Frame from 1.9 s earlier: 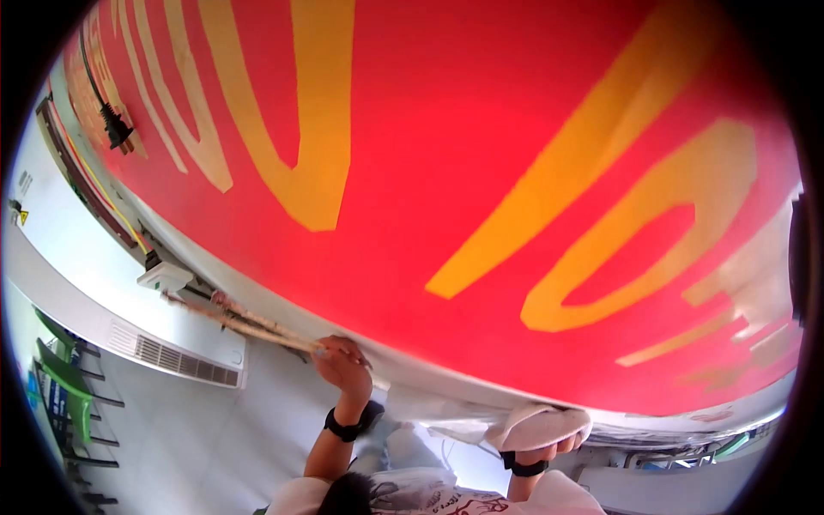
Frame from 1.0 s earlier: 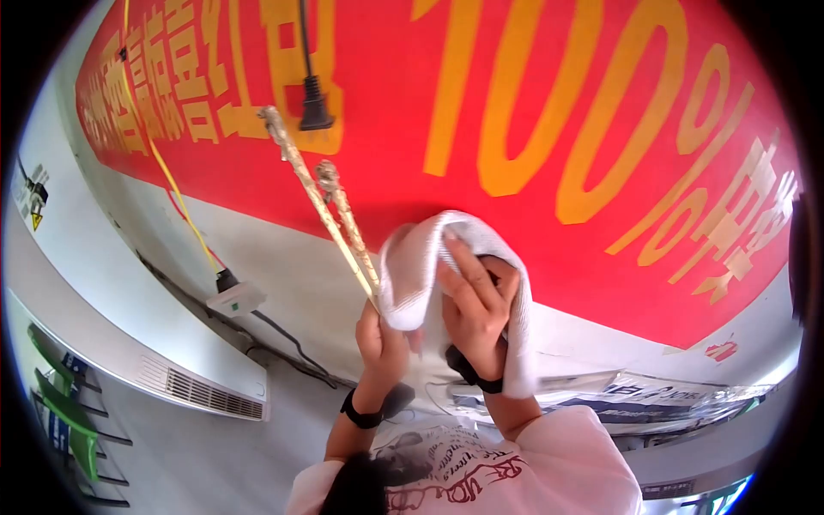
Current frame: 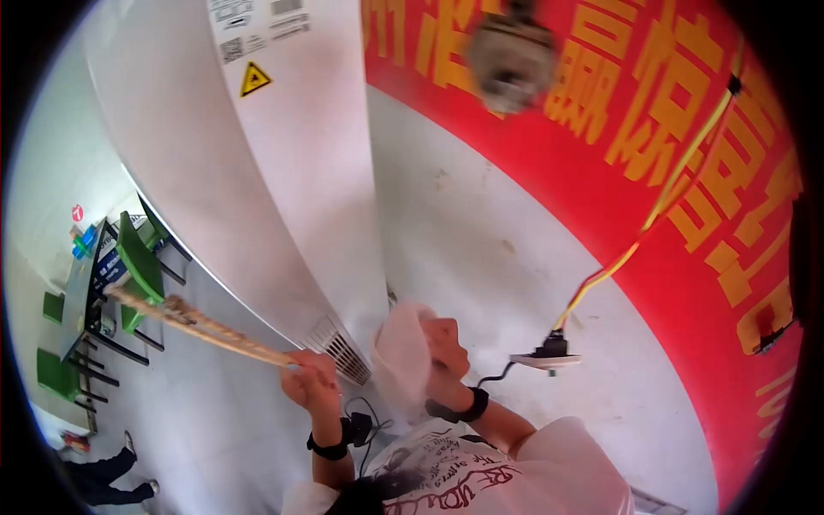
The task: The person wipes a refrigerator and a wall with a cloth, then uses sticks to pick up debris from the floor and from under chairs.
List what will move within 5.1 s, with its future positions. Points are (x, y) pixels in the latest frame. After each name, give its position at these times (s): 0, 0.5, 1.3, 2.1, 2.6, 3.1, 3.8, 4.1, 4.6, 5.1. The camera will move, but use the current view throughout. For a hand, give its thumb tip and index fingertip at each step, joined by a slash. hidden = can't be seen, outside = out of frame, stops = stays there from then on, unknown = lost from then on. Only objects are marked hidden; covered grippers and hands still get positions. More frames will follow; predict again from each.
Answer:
white cloth: (402, 358) (339, 336) (221, 299) (217, 172) (222, 136) (227, 111) (211, 118) (206, 109) (179, 114) (178, 116)
wooden chopstick: (200, 330) (151, 267) (161, 187) (190, 133) (199, 116) (206, 97) (181, 109) (169, 111) (157, 116) (160, 119)
wooden chopstick: (225, 332) (162, 274) (166, 193) (190, 137) (200, 118) (206, 99) (182, 110) (170, 111) (159, 116) (161, 119)
left hand: (298, 364)/(313, 361) (175, 305)/(190, 313) (163, 209)/(168, 216) (188, 146)/(189, 149) (199, 123)/(201, 125) (206, 102)/(207, 104) (185, 111)/(187, 112) (175, 111)/(177, 111) (166, 113)/(167, 113) (166, 117)/(168, 117)
right hand: (408, 353)/(413, 346) (222, 308)/(227, 293) (194, 255)/(205, 251) (199, 146)/(204, 144) (214, 112)/(215, 111) (217, 93)/(219, 93) (205, 102)/(207, 102) (197, 93)/(198, 94) (173, 108)/(173, 108) (177, 117)/(173, 117)

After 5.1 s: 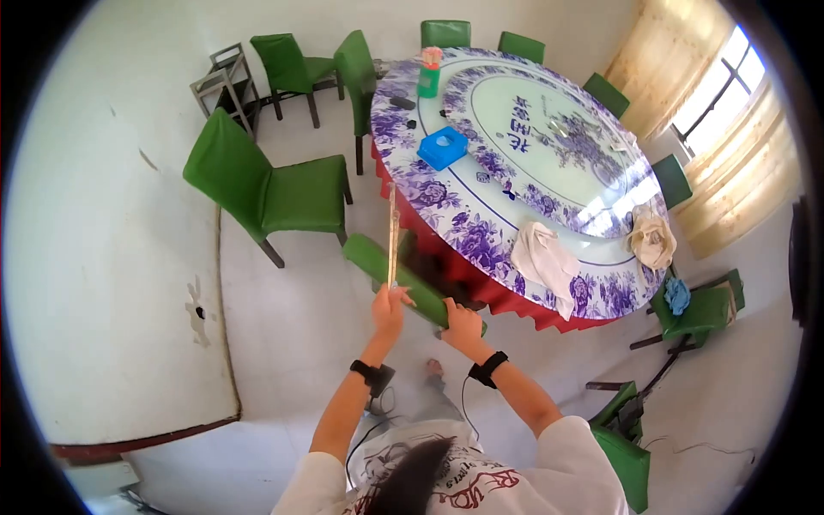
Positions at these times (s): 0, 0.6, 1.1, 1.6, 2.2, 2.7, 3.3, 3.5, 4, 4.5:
wooden chopstick: (393, 238) (244, 333) (385, 388) (383, 380) (391, 407) (384, 378) (416, 376) (428, 377) (423, 374) (434, 371)
wooden chopstick: (395, 248) (256, 347) (397, 392) (420, 379) (412, 400) (438, 370) (442, 380) (434, 379) (439, 376) (434, 370)
green padded chair: (412, 281) (378, 311) (356, 321) stops
left hand: (395, 288)/(400, 295) (277, 379)/(290, 384) (420, 426)/(427, 424) (376, 386)/(379, 389) (372, 403)/(370, 401) (377, 396)/(379, 402) (414, 380)/(418, 382) (422, 384)/(424, 389) (418, 383)/(421, 387) (426, 378)/(430, 380)
right hand: (447, 324)/(449, 303) (301, 374)/(313, 346) (428, 432)/(420, 426) (446, 386)/(443, 385) (429, 390)/(427, 387) (439, 386)/(439, 387) (440, 388)/(437, 382) (433, 390)/(431, 386) (439, 388)/(436, 389) (439, 380)/(435, 381)

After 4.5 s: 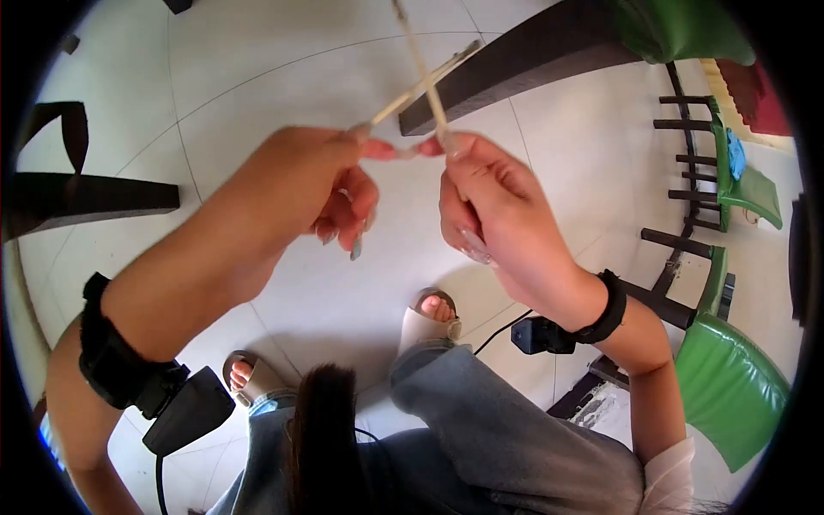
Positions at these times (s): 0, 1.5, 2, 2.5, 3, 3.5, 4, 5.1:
wooden chopstick: (418, 89) (71, 153) (239, 146) (183, 36) (503, 251) (529, 226) (678, 233) (675, 292)
wooden chopstick: (422, 71) (152, 108) (335, 91) (381, 4) (533, 260) (572, 216) (613, 177) (614, 361)
left hand: (361, 140)/(390, 161) (68, 217)/(124, 215) (191, 228)/(213, 239) (109, 148)/(165, 148) (446, 313)/(432, 333) (484, 290)/(475, 310) (670, 255)/(655, 265) (664, 291)/(658, 296)
right hand: (458, 149)/(426, 160) (183, 175)/(184, 189) (373, 149)/(352, 171) (431, 89)/(368, 127) (555, 329)/(541, 334) (565, 275)/(553, 280) (587, 204)/(582, 201) (600, 383)/(593, 382)

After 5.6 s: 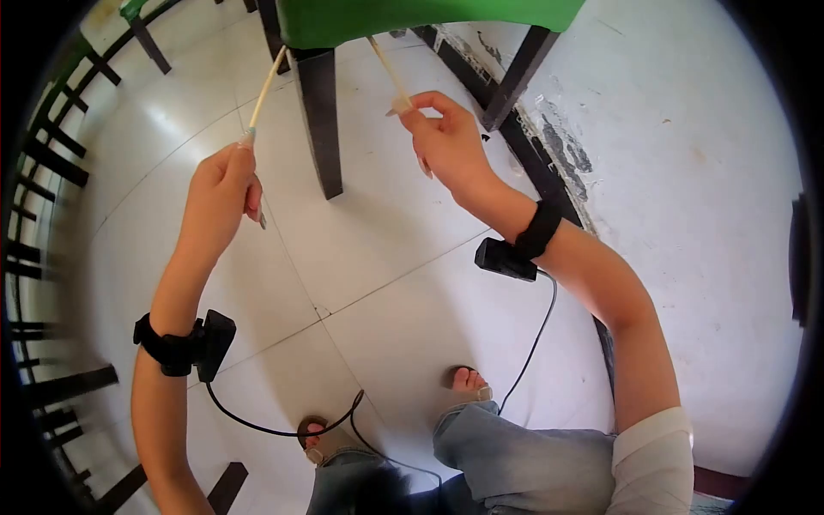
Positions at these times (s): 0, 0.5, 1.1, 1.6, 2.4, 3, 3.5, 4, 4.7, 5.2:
wooden chopstick: (266, 88) (278, 146) (281, 196) (322, 173) (384, 144) (381, 122) (380, 137) (407, 140) (416, 129) (420, 177)
wooden chopstick: (389, 70) (370, 136) (487, 108) (453, 60) (495, 107) (460, 100) (482, 122) (548, 106) (469, 112) (411, 161)
left hand: (251, 139)/(245, 182) (263, 191)/(252, 228) (254, 238)/(251, 267) (253, 283)/(262, 301) (341, 146)/(335, 144) (338, 132)/(333, 132) (327, 150)/(324, 148) (359, 195)/(362, 216) (415, 168)/(419, 203) (396, 227)/(393, 255)
right hand: (404, 108)/(403, 118) (398, 169)/(401, 179) (497, 146)/(488, 153) (469, 86)/(459, 94) (523, 137)/(513, 146) (501, 145)/(488, 151) (512, 168)/(500, 176) (556, 126)/(536, 131) (481, 136)/(457, 150) (459, 195)/(450, 213)

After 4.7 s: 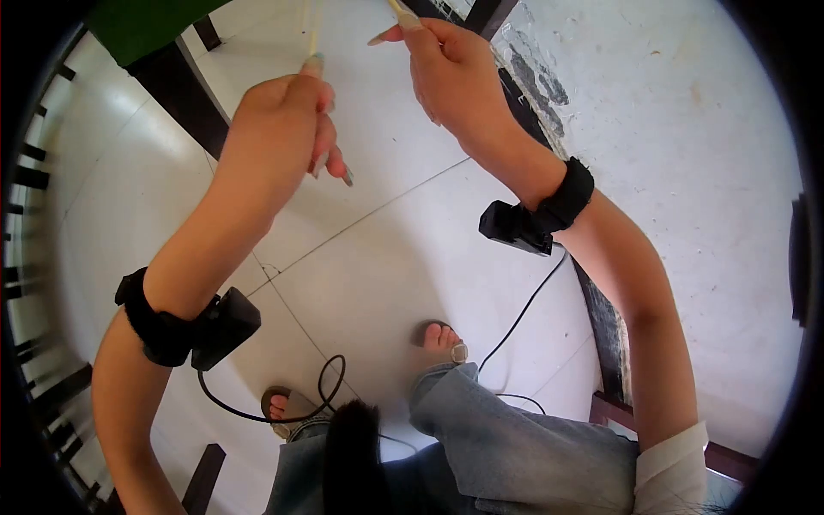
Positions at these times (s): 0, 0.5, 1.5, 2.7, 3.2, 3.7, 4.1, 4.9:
wooden chopstick: (314, 26) (344, 95) (339, 38) (357, 25) (332, 51) (288, 5) (334, 45) (182, 189)
wooden chopstick: (395, 6) (336, 81) (350, 26) (390, 17) (437, 42) outside (329, 40) (341, 54)
left hand: (318, 73)/(326, 117) (319, 159)/(316, 193) (335, 82)/(334, 126) (359, 64)/(356, 105) (299, 95)/(308, 125) (302, 23)/(319, 55) (328, 103)/(336, 140) (121, 235)/(125, 246)
right hand: (413, 33)/(383, 54) (398, 116)/(390, 139) (402, 52)/(380, 75) (418, 44)/(392, 71) (447, 85)/(429, 91) (395, 15)/(369, 26) (373, 94)/(364, 111) (407, 79)/(403, 90)

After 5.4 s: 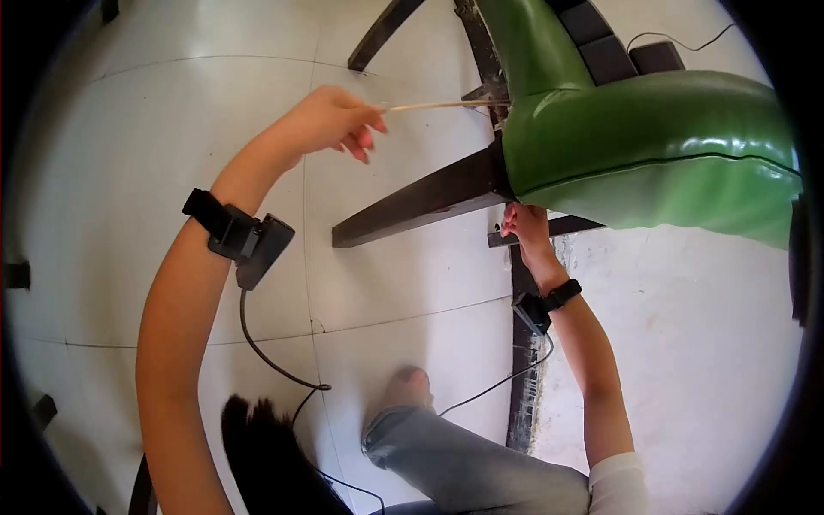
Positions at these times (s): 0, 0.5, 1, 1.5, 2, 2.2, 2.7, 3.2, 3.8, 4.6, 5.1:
wooden chopstick: (444, 104) (417, 47) (394, 5) (424, 14) (450, 24) (445, 48) hidden hidden (482, 51) (431, 62) (485, 83)
wooden chopstick: (484, 148) (480, 98) (476, 84) (471, 68) (465, 48) (462, 70) (503, 74) (548, 82) (490, 69) (483, 95) (479, 111)
left hand: (380, 106)/(375, 132) outside (349, 16)/(355, 28) outside (435, 35)/(440, 53) (432, 61)/(438, 74) (444, 65)/(447, 79) (488, 7)/(485, 24) (468, 67)/(455, 89) (414, 76)/(414, 101) (449, 82)/(431, 111)
right hand: (514, 199)/(509, 210) (471, 137)/(460, 137) (499, 102)/(487, 110) (540, 89)/(524, 86) (476, 87)/(458, 91) (475, 110)/(457, 114) (529, 147)/(519, 143) (548, 91)/(536, 92) (506, 115)/(491, 121) (524, 148)/(525, 146) (548, 186)/(527, 170)

